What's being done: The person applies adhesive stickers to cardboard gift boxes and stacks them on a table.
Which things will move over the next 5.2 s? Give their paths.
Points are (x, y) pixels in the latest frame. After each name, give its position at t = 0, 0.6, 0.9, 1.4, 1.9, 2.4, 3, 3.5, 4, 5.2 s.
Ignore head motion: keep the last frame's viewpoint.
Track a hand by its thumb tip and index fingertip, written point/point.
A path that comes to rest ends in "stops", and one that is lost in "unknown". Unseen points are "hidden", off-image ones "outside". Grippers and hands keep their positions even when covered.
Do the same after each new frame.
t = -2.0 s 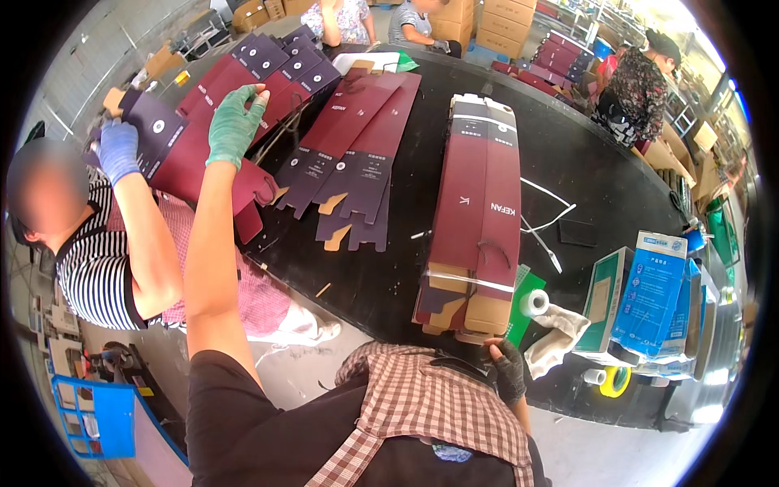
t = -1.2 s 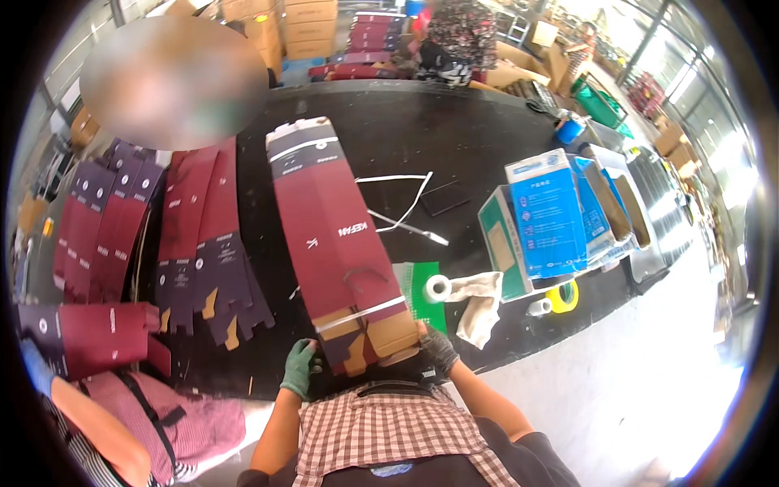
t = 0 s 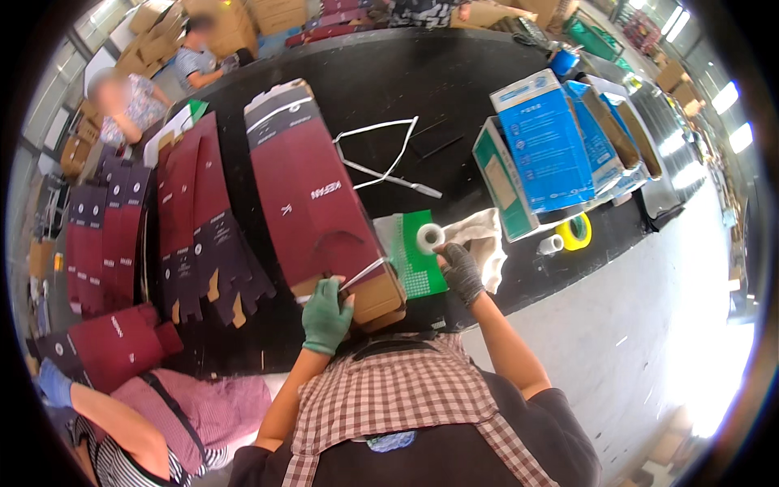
bundle of flat maroon gift boxes: (312, 198) (293, 212) (283, 210) (285, 202) (282, 197) (289, 197) (316, 217) (331, 213) (309, 217) (310, 199)
green dot sticker sheet: (410, 254) (382, 269) (369, 266) (378, 284) (398, 283) (486, 283) (519, 293) (517, 283) stops
small white tape roll: (550, 245) (550, 245) (550, 245) (550, 245) (550, 245) (550, 245) (550, 245) (553, 244) (537, 269) (535, 267)
white plastic strap: (363, 273) (324, 296) (291, 286) (295, 279) (281, 252) (284, 260) (358, 288) (395, 287) (357, 297) (360, 260)
left hand: (352, 299)/(342, 283) (274, 309)/(279, 317) (225, 303)/(227, 322) (225, 285)/(227, 295) (207, 249)/(208, 271) (218, 260)/(226, 265) (334, 296)/(326, 304) (402, 291)/(399, 284) (345, 308)/(341, 298) (302, 295)/(321, 284)
right hand: (438, 260)/(436, 250) (368, 295)/(363, 310) (382, 277)/(384, 278) (391, 283)/(385, 272) (414, 285)/(406, 274) (496, 285)/(492, 274) (533, 293)/(538, 286) (546, 245)/(557, 241) (536, 280)/(550, 253) (423, 259)/(417, 263)

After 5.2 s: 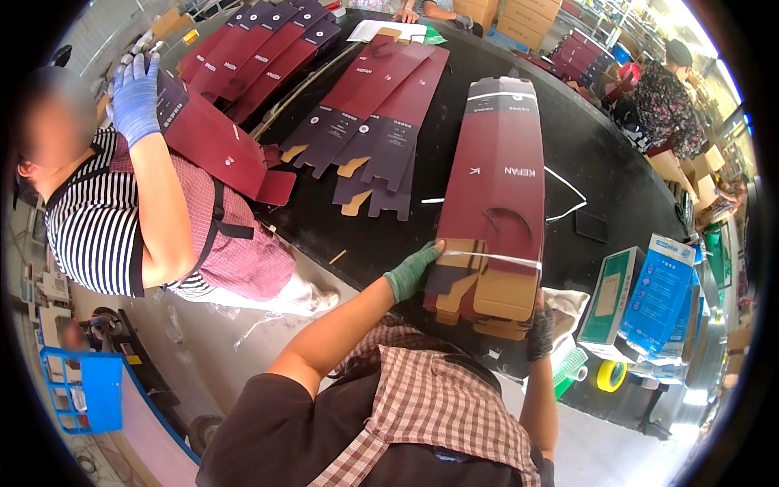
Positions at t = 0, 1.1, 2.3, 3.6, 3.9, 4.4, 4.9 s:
bundle of flat maroon gift boxes: (497, 183) (479, 189) (503, 195) stops
white plastic strap: (493, 257) (471, 275) (482, 288) (503, 285) (508, 286) (512, 296) (505, 296)
left hand: (442, 241)/(453, 247) (416, 242)/(416, 228) (429, 256)/(423, 256) (513, 284)/(512, 277) (515, 287)/(513, 281) (511, 303)/(512, 292) (512, 299)/(513, 292)
right hand: (538, 297)/(525, 297) (518, 289)/(509, 305) (525, 320)/(524, 320) (516, 293)/(516, 288) (516, 291)/(520, 287) (570, 287)/(576, 285) (514, 303)/(514, 294)

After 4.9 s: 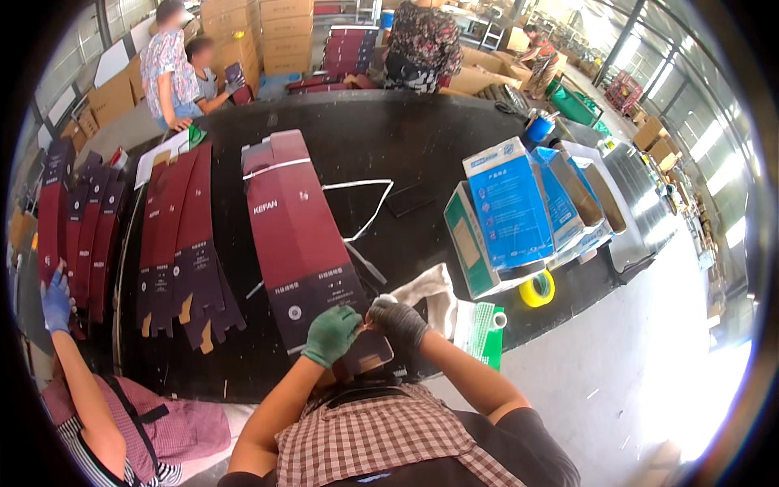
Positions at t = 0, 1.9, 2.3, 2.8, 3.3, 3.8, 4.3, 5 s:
black scissors: (509, 110) (509, 110) (509, 110) (509, 110) (509, 110) (374, 151) (369, 160) (259, 157)
white plastic strap: (364, 326) (366, 329) (372, 327) (353, 324) (300, 289) (312, 298) (319, 288) (318, 286)
left hand: (364, 329)/(359, 324) (365, 329)/(360, 327) (371, 330)/(361, 330) (343, 325)/(332, 331) (288, 286)/(275, 295) (303, 293)/(289, 301) (306, 282)/(296, 291) (309, 281)/(298, 291)
right hand: (374, 327)/(368, 320) (375, 324)/(375, 324) (381, 321)/(380, 325) (375, 332)/(376, 327) (367, 251)/(363, 249) (362, 155)/(371, 153) (355, 161)/(357, 166) (281, 139)/(258, 168)

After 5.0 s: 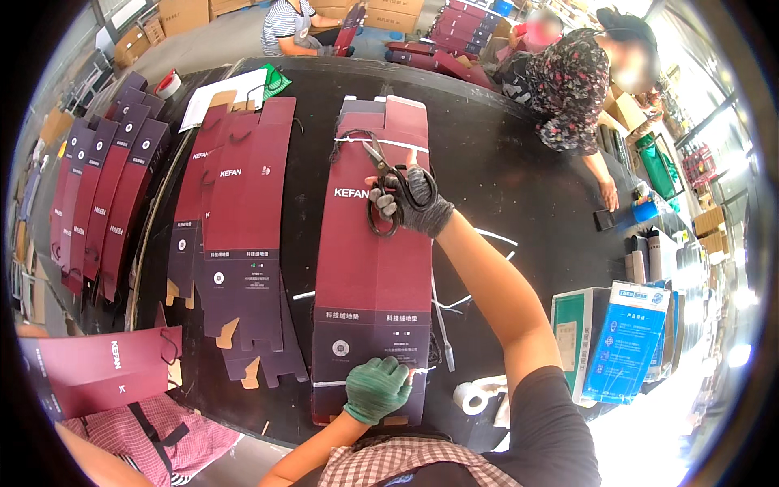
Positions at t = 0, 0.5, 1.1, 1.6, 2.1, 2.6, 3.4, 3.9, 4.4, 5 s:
bundle of flat maroon gift boxes: (375, 253) (375, 253) (375, 253) (375, 253) (375, 253) (375, 253) (374, 261) (373, 310) (393, 339) (393, 339)
black scissors: (392, 185) (381, 176) (468, 409) (446, 453) (461, 449) (493, 323) stops
white plastic strap: (416, 370) (419, 371) (419, 376) (401, 367) (298, 377) hidden hidden hidden hidden hidden
left hand: (412, 370)/(397, 380) (413, 372)/(400, 379) (414, 375)/(402, 377) (394, 367)/(385, 368) (286, 387)/(289, 393) (153, 435)/(154, 437) (333, 355)/(315, 325) (320, 413)/(309, 385) (482, 471)/(483, 460) (512, 434)/(506, 438)
right hand: (417, 149)/(374, 183) (401, 141)/(371, 174) (516, 405)/(452, 412) (477, 408)/(420, 430) (477, 432)/(443, 423) (482, 320)/(491, 307) (413, 371)/(407, 349) (476, 446)/(470, 439) (550, 411)/(564, 403) (520, 448)/(517, 446)

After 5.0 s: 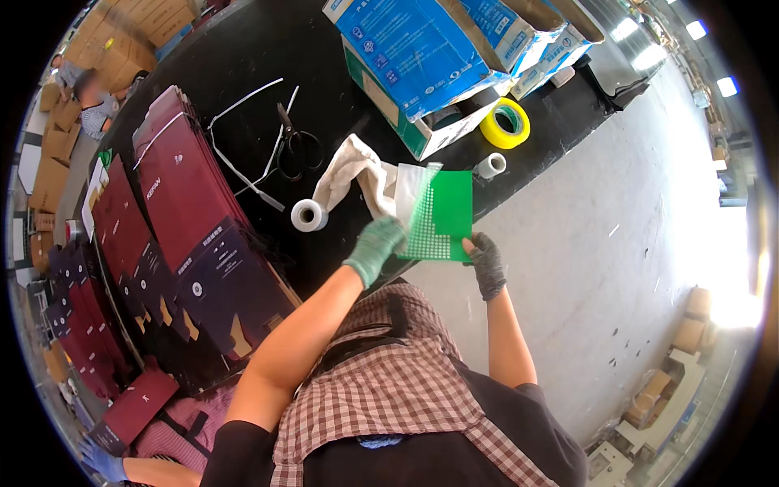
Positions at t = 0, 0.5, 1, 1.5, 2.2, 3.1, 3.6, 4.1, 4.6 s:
green dot sticker sheet: (435, 214) (252, 259) (145, 337) (155, 333) (164, 380) (143, 367) (154, 357) (164, 358) (163, 358)
left hand: (403, 225)/(403, 235) (247, 360)/(283, 310) (138, 372)/(116, 332) (138, 333)/(111, 316) (148, 382)/(140, 353) (134, 355)/(131, 334) (142, 358)/(136, 323) (160, 350)/(157, 325) (146, 355)/(154, 306)
right hand: (463, 239)/(463, 238) (317, 301)/(329, 285) (220, 312)/(212, 298) (213, 308)/(201, 302) (162, 367)/(120, 343) (135, 400)/(82, 347) (157, 350)/(151, 324) (177, 347)/(167, 319) (178, 328)/(170, 307)

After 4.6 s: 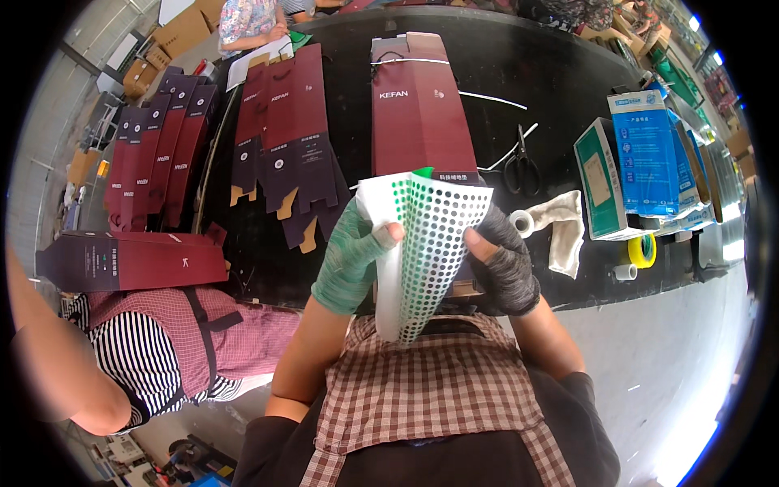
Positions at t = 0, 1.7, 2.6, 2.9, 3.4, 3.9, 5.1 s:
green dot sticker sheet: (420, 243) (375, 217) (373, 219) (333, 223) (297, 239) (303, 237) (282, 255)
left hand: (396, 224)/(407, 187) (368, 237)/(365, 212) (382, 252)/(372, 231) (313, 232)/(302, 215) (282, 244)/(270, 228) (285, 241)/(276, 226) (252, 265)/(245, 249)
right hand: (471, 229)/(451, 203) (398, 250)/(391, 225) (397, 228)/(396, 213) (455, 191)/(455, 188) (463, 189)/(464, 184) (460, 195)/(460, 191) (462, 241)/(486, 228)

